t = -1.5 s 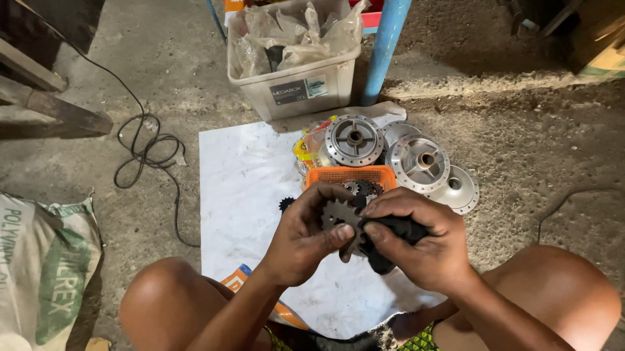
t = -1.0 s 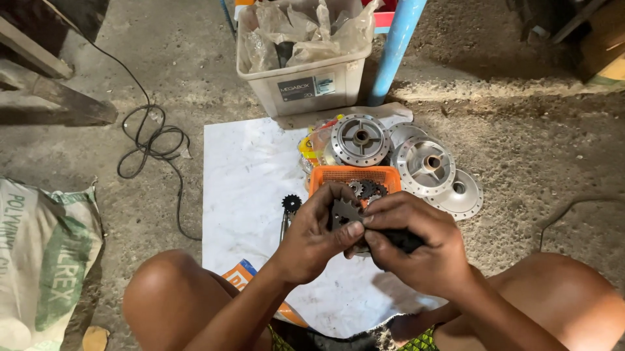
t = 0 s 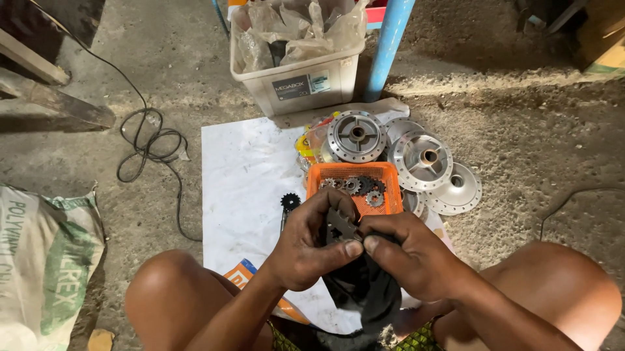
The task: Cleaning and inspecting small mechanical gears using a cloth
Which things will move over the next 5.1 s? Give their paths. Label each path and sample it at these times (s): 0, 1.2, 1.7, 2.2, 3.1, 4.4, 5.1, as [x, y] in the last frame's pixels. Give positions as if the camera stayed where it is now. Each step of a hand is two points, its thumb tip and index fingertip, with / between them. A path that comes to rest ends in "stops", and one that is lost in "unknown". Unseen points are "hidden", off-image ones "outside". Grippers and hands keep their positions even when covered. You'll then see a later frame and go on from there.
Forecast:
black cloth: [369, 281] [376, 293] [390, 245] [387, 258] [376, 254] [380, 255] [394, 237]
left hand: [354, 248]/[350, 221] [359, 244]/[356, 215] [358, 238]/[360, 212] [358, 240]/[351, 223] [347, 227]/[352, 214] [359, 243]/[351, 225] [352, 229]/[358, 212]
right hand: [374, 246]/[367, 259] [384, 243]/[370, 246] [379, 239]/[375, 225] [371, 245]/[371, 222] [362, 240]/[363, 222] [367, 251]/[363, 235] [389, 235]/[390, 218]

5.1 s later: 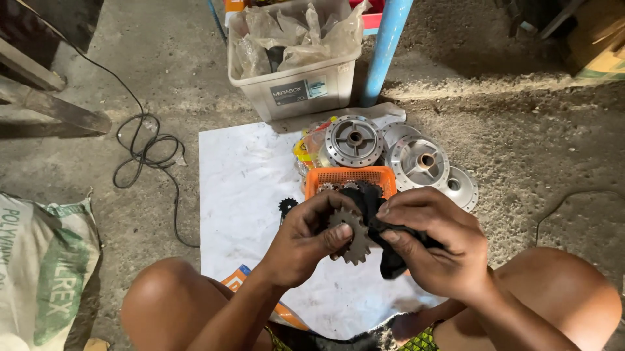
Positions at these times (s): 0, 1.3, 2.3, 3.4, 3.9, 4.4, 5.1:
dark gray metal sprocket: [348, 234] [338, 223] [337, 224] [340, 222] [343, 229] [344, 232] [337, 227]
black cloth: [391, 238] [369, 254] [360, 250] [373, 290] [384, 301] [381, 236] [349, 263]
left hand: [350, 231]/[356, 214] [344, 222]/[347, 202] [350, 232]/[350, 197] [345, 222]/[351, 199] [356, 247]/[352, 218] [350, 228]/[354, 205] [343, 225]/[346, 201]
right hand: [386, 236]/[387, 220] [362, 243]/[360, 226] [357, 230]/[354, 221] [363, 236]/[362, 217] [373, 244]/[366, 258] [368, 236]/[367, 226] [358, 237]/[352, 218]

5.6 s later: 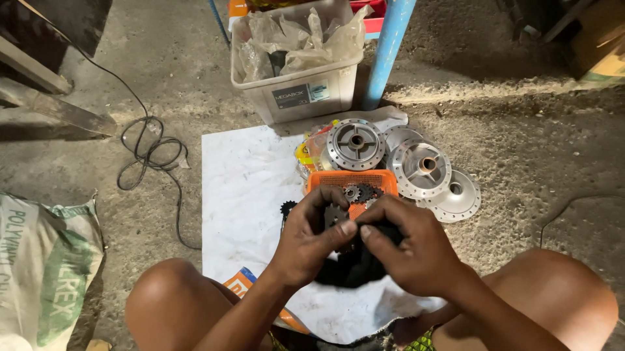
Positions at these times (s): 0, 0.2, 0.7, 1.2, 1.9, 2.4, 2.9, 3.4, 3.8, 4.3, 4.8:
black cloth: [359, 261] [395, 297] [360, 263] [374, 283] [362, 246] [366, 244] [358, 254] [359, 294] [346, 279] [362, 251] [362, 247]
left hand: [348, 231]/[344, 210] [364, 249]/[353, 226] [354, 243]/[347, 224] [342, 231]/[349, 205] [339, 211]/[350, 192] [347, 222]/[349, 197] [349, 230]/[350, 204] [358, 245]/[352, 216] [356, 247]/[351, 218] [340, 217]/[343, 198] [343, 213]/[349, 193]
right hand: [370, 236]/[365, 232] [378, 243]/[372, 250] [367, 251]/[365, 244] [389, 230]/[375, 225] [364, 224]/[354, 211] [365, 226]/[360, 217] [366, 233]/[360, 228] [371, 240]/[366, 248] [367, 248]/[371, 247] [377, 221]/[372, 216] [361, 231]/[358, 220]

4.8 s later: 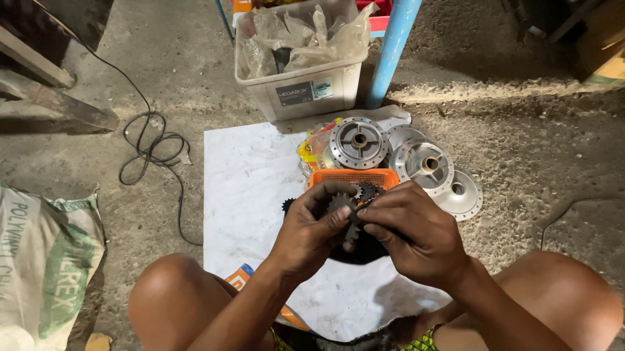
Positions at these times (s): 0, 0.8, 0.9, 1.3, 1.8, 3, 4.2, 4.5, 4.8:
dark gray metal sprocket: [344, 219] [346, 221] [344, 224] [343, 213] [345, 215] [355, 231] [349, 220] stops
black cloth: [367, 246] [363, 246] [363, 248] [352, 254] [362, 252] [362, 278] [361, 257] [375, 259] [367, 244]
left hand: [348, 211]/[354, 190] [347, 214]/[356, 197] [345, 216]/[354, 194] [350, 207]/[361, 189] [353, 221]/[354, 202] [369, 245]/[363, 229] [357, 227]/[364, 192] [354, 221]/[360, 206] [346, 217]/[355, 196]
right hand: [366, 229]/[363, 218] [366, 231]/[361, 214] [362, 238]/[358, 214] [355, 239]/[356, 209] [365, 236]/[363, 210] [373, 252]/[379, 252] [367, 230]/[364, 217] [371, 231]/[368, 221] [366, 231]/[366, 210]

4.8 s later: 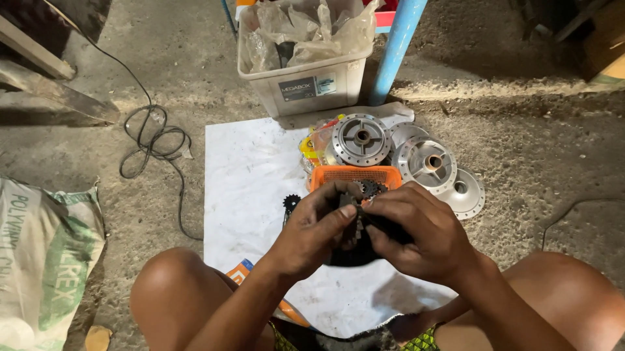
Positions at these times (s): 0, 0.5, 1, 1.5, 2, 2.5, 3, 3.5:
black cloth: [371, 241] [357, 253] [358, 249] [357, 272] [376, 240] [384, 243] [378, 245] [369, 251]
left hand: [351, 213]/[360, 193] [351, 216]/[360, 201] [351, 227]/[359, 207] [361, 247]/[359, 231] [355, 243]/[346, 197] [372, 244]/[364, 194] [362, 227]/[359, 198] [365, 227]/[364, 203]
right hand: [370, 229]/[371, 207] [364, 231]/[364, 216] [364, 230]/[364, 214] [371, 251]/[383, 249] [403, 220]/[391, 214] [383, 224]/[387, 212] [373, 231]/[368, 222] [368, 231]/[369, 219]

